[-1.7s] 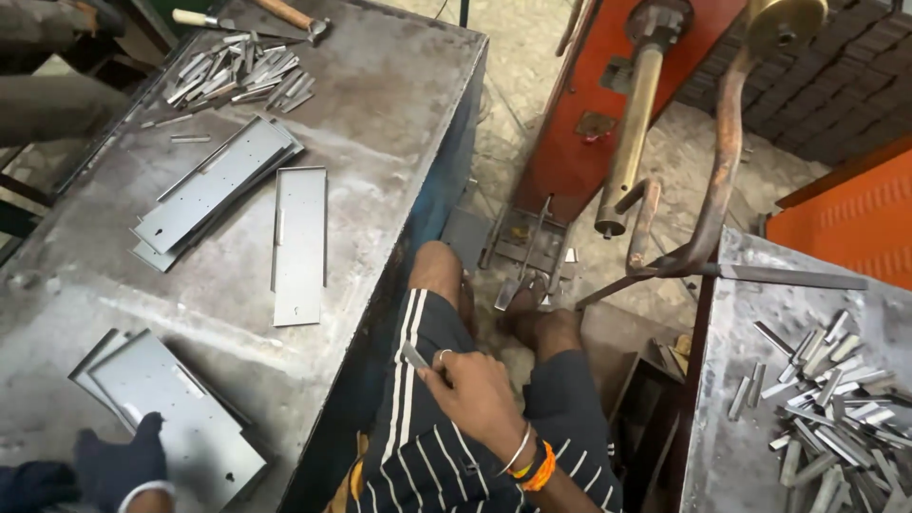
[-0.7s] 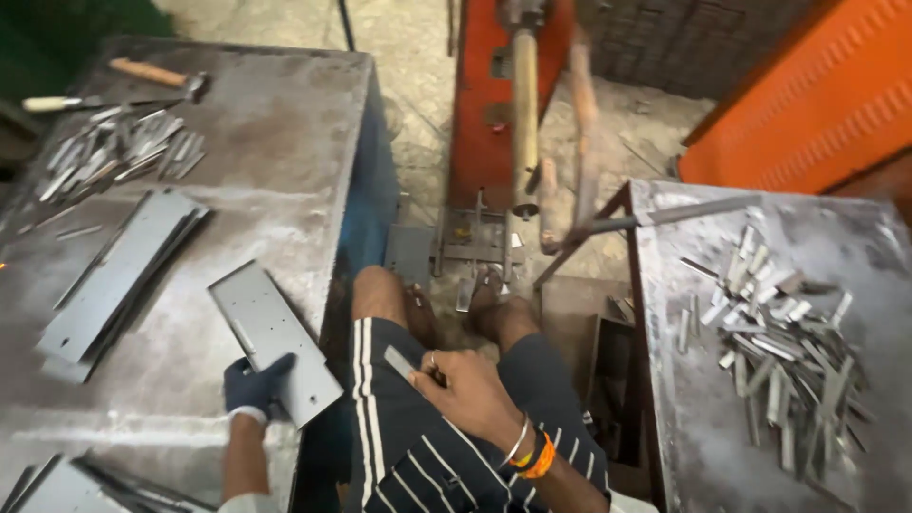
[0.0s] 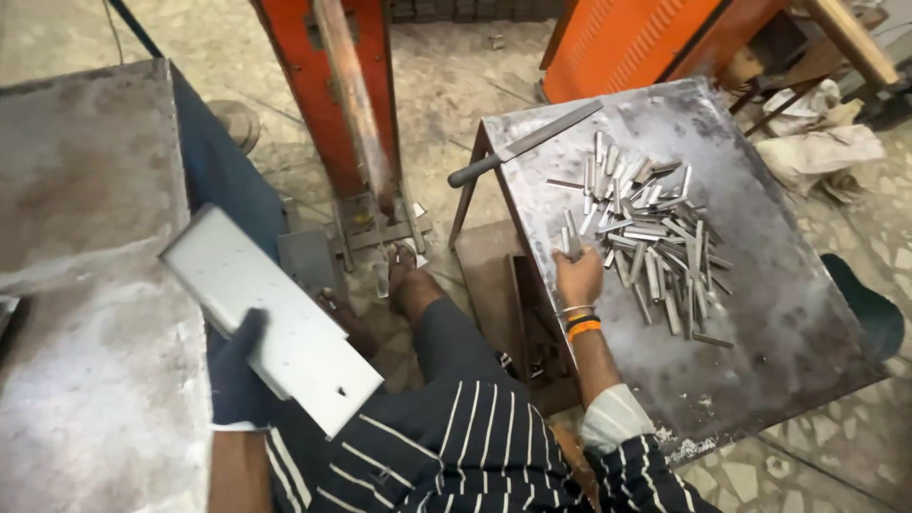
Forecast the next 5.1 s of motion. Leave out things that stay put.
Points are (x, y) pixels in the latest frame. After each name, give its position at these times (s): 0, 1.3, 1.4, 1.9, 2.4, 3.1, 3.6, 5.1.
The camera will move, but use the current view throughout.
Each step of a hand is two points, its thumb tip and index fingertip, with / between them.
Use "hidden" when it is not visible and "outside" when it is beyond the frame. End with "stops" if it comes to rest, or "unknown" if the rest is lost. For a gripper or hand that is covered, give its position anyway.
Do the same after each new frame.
grey sheet-metal tray plate: (271, 321) (364, 341) (368, 345) (374, 348) (375, 353) (364, 310) (355, 319) (351, 280)
flat metal spacer strip: (566, 245) (380, 323) (380, 327) (388, 324) (428, 309) (424, 255) (420, 268) (428, 292)
small metal channel strip: (573, 234) (362, 322) (360, 325) (368, 326) (396, 301) (392, 241) (390, 254) (399, 252)
small metal channel strip: hidden hidden hidden hidden (403, 339) (381, 288) (376, 298) (370, 262)
left hand: (254, 315)/(241, 290) (377, 332)/(385, 326) (380, 334)/(385, 324) (390, 338)/(394, 327) (389, 342)/(392, 330) (362, 280)/(357, 253) (359, 285)/(352, 253) (353, 244)/(346, 198)
right hand: (550, 251)/(566, 250) (396, 322)/(412, 304) (395, 310)/(410, 299) (397, 332)/(393, 313) (419, 307)/(428, 286) (407, 250)/(412, 229) (405, 258)/(424, 267) (422, 297)/(424, 239)

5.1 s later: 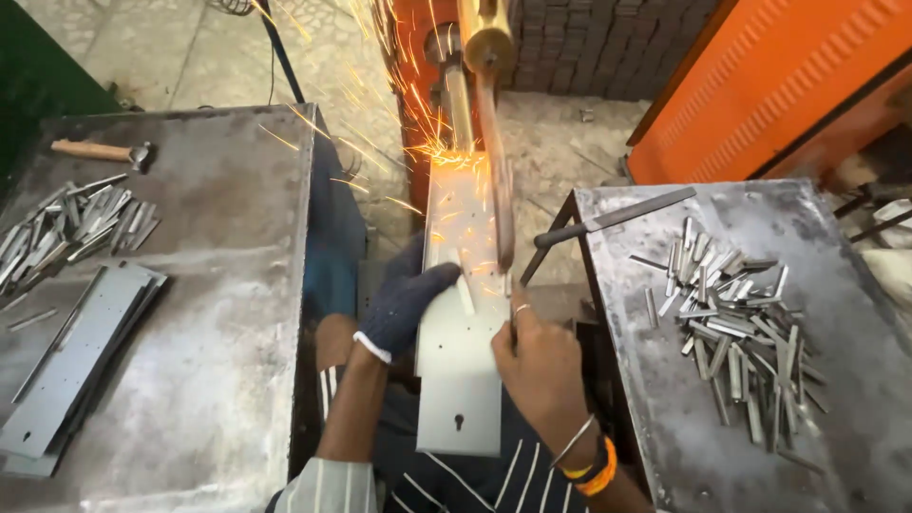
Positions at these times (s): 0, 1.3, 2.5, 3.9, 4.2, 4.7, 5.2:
grey sheet-metal tray plate: (463, 302) (353, 384) outside hidden hidden hidden hidden
grey sheet-metal tray plate: (78, 356) (78, 356) (78, 356) outside outside (66, 301) (134, 332)
grey sheet-metal tray plate: (83, 382) (83, 382) (83, 382) (63, 354) (71, 357) (167, 374) (217, 390)
flat metal spacer strip: (512, 328) (368, 364) (345, 387) (364, 393) (353, 387) (326, 391) (343, 368)
small metal channel strip: (503, 285) (377, 328) outside hidden hidden hidden hidden
small metal channel strip: (463, 289) (359, 365) (340, 391) (360, 397) (348, 391) (321, 395) (337, 372)
left hand: (454, 271)/(452, 229) (357, 369)/(336, 341) (161, 397)/(132, 390) (89, 336)/outside (112, 346)/(58, 357) (228, 343)/(177, 359) (181, 331)/(164, 348)
right hand: (506, 331)/(516, 278) (377, 381)/(385, 373) (356, 398)/(366, 388) (378, 400)/(381, 385) (365, 394)/(369, 380) (338, 400)/(348, 389) (352, 381)/(359, 375)

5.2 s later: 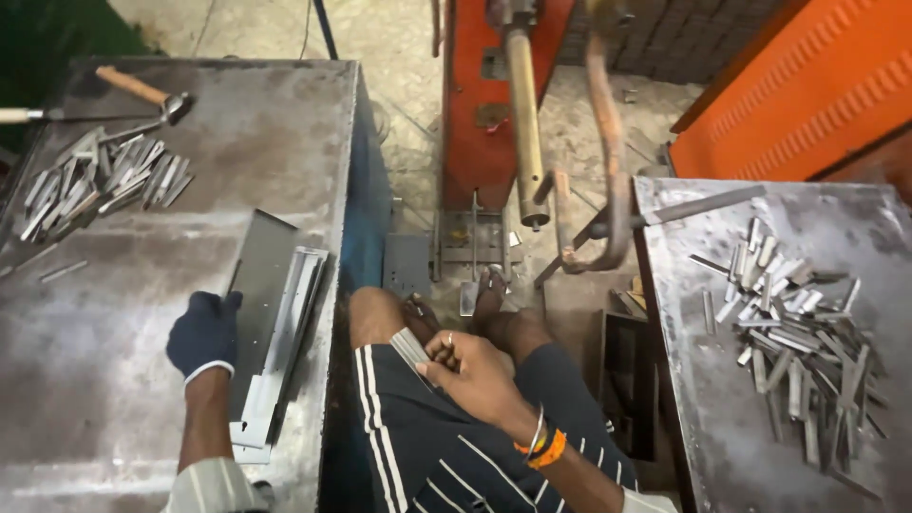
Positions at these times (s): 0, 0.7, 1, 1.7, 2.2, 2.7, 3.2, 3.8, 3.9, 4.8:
grey sheet-metal tray plate: (254, 313) (469, 324) (479, 332) (494, 348) (506, 351) (580, 338) (594, 348) (592, 337) (586, 329) (577, 277)
flat metal spacer strip: (413, 353) (479, 316) (486, 315) (512, 314) (531, 314) (606, 311) (615, 305) (619, 307) (618, 320) (609, 314)
small metal channel strip: (406, 356) (474, 313) (481, 315) (498, 299) (516, 292) (590, 280) (601, 287) (605, 275) (603, 285) (604, 272)
left hand: (236, 295)/(218, 310) (444, 325)/(431, 297) (463, 338)/(452, 315) (458, 342)/(450, 311) (474, 344)/(466, 311) (552, 326)/(535, 289) (558, 313)/(548, 288) (561, 301)/(558, 272) (558, 290)/(549, 258) (555, 247)/(550, 225)
right hand: (423, 368)/(428, 361) (480, 332)/(492, 325) (498, 327)/(511, 313) (510, 317)/(511, 288) (520, 310)/(526, 281) (593, 301)/(601, 283) (606, 297)/(610, 293) (606, 300)/(615, 286) (604, 310)/(615, 280) (597, 314)/(609, 276)

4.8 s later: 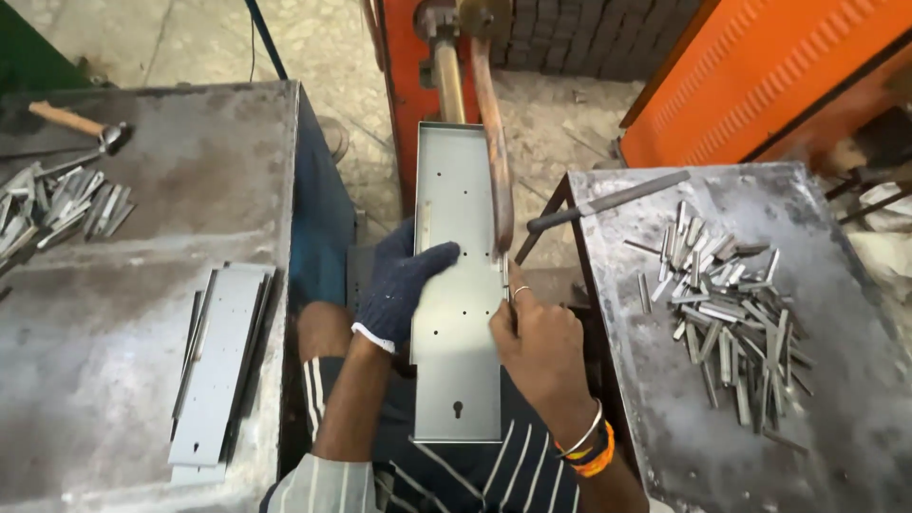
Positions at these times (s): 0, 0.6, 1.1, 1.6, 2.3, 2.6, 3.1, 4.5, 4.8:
grey sheet-metal tray plate: (459, 278) (385, 371) outside outside hidden hidden hidden hidden hidden
grey sheet-metal tray plate: (221, 365) (221, 365) (221, 365) (221, 365) (201, 358) (179, 336) (365, 336) (447, 367) (453, 373)
flat metal spacer strip: (512, 311) (436, 347) (302, 472) (318, 430) (461, 362) (530, 323) hidden (485, 326) (493, 340)
small metal channel strip: (503, 271) (419, 309) hidden hidden hidden hidden hidden hidden hidden
small metal channel strip: (644, 294) (644, 294) (644, 294) (644, 294) (644, 294) (644, 294) (644, 294) hidden (482, 324)
left hand: (452, 253)/(450, 232) (372, 345)/(371, 321) outside (174, 490)/(118, 497) (229, 369)/(152, 360) (176, 330)/(169, 320) (326, 328)/(334, 316) (445, 373)/(449, 355) (443, 374)/(449, 360)
right hand: (499, 312)/(510, 274) (416, 342)/(439, 344) (304, 484)/(332, 481) (316, 436)/(343, 441) (460, 364)/(464, 382) (531, 326)/(527, 343) (645, 315)/(653, 314) (476, 336)/(492, 325) (484, 341)/(493, 322)

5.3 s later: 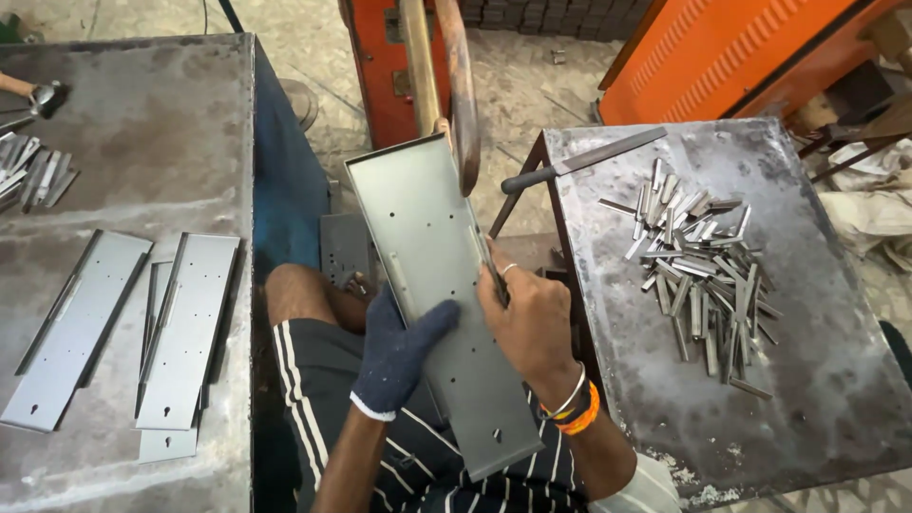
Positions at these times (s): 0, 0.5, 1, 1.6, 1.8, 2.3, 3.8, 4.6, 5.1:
grey sheet-metal tray plate: (442, 302) (444, 296) (441, 299) (442, 301) (441, 301) (443, 302) (424, 245) (439, 300) (367, 326)
flat metal spacer strip: (494, 276) (490, 264) (486, 262) (486, 261) (485, 260) (485, 259) (485, 263) (494, 314) (429, 315)
small metal channel strip: (480, 249) (476, 238) (471, 239) (473, 237) (471, 238) (470, 239) (475, 236) (479, 273) (399, 270)
left hand: (449, 311)/(440, 286) (439, 287)/(433, 260) (431, 280)/(436, 268) (431, 280)/(434, 265) (431, 280)/(434, 264) (432, 278)/(432, 257) (414, 222)/(409, 197) (424, 261)/(424, 241) (357, 301)/(355, 274)
right hand: (481, 273)/(487, 241) (476, 257)/(480, 239) (472, 252)/(477, 231) (472, 253)/(480, 234) (471, 253)/(480, 233) (471, 254)/(479, 236) (474, 267)/(478, 209) (481, 301)/(488, 255) (404, 315)/(425, 289)

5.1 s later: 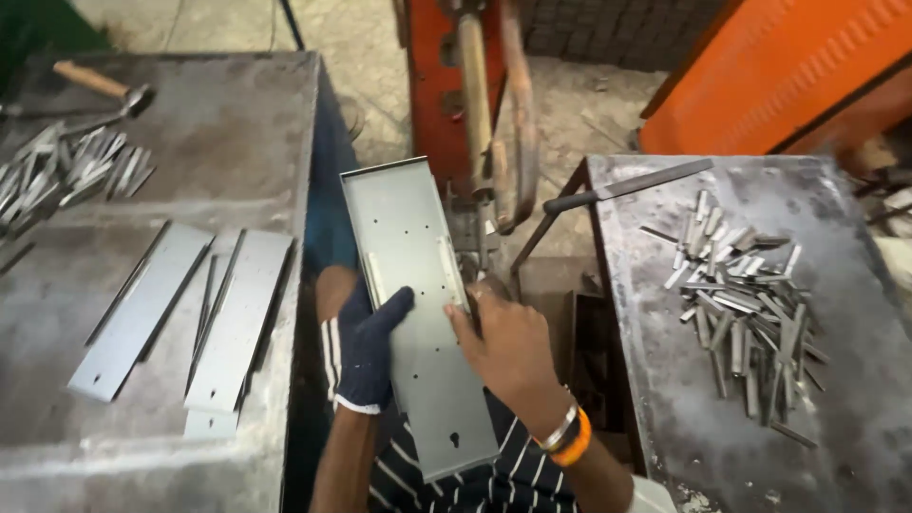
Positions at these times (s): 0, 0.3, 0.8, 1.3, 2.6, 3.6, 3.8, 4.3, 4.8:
grey sheet-metal tray plate: (419, 316) (292, 389) outside outside hidden hidden hidden hidden hidden
grey sheet-metal tray plate: (239, 321) (239, 321) (239, 321) (237, 306) hidden (413, 335) (425, 340) (452, 328) (462, 331)
flat metal spacer strip: (472, 313) (360, 359) (328, 398) (360, 376) hidden hidden hidden (511, 319) (505, 308)
small metal channel strip: (449, 268) (345, 340) hidden hidden hidden hidden hidden hidden hidden
small metal channel strip: hidden hidden hidden hidden hidden (640, 297) (639, 305) (494, 299) (495, 286)
left hand: (404, 294)/(403, 269) (287, 366)/(275, 352) outside (224, 374)/(179, 365) unknown
right hand: (448, 311)/(469, 289) (349, 355)/(375, 360) (336, 407)/(364, 407) (367, 387)/(393, 391) (629, 327)/(629, 328) (644, 308)/(646, 310) (639, 314)/(647, 317) (501, 314)/(513, 310) (498, 308)/(509, 287)

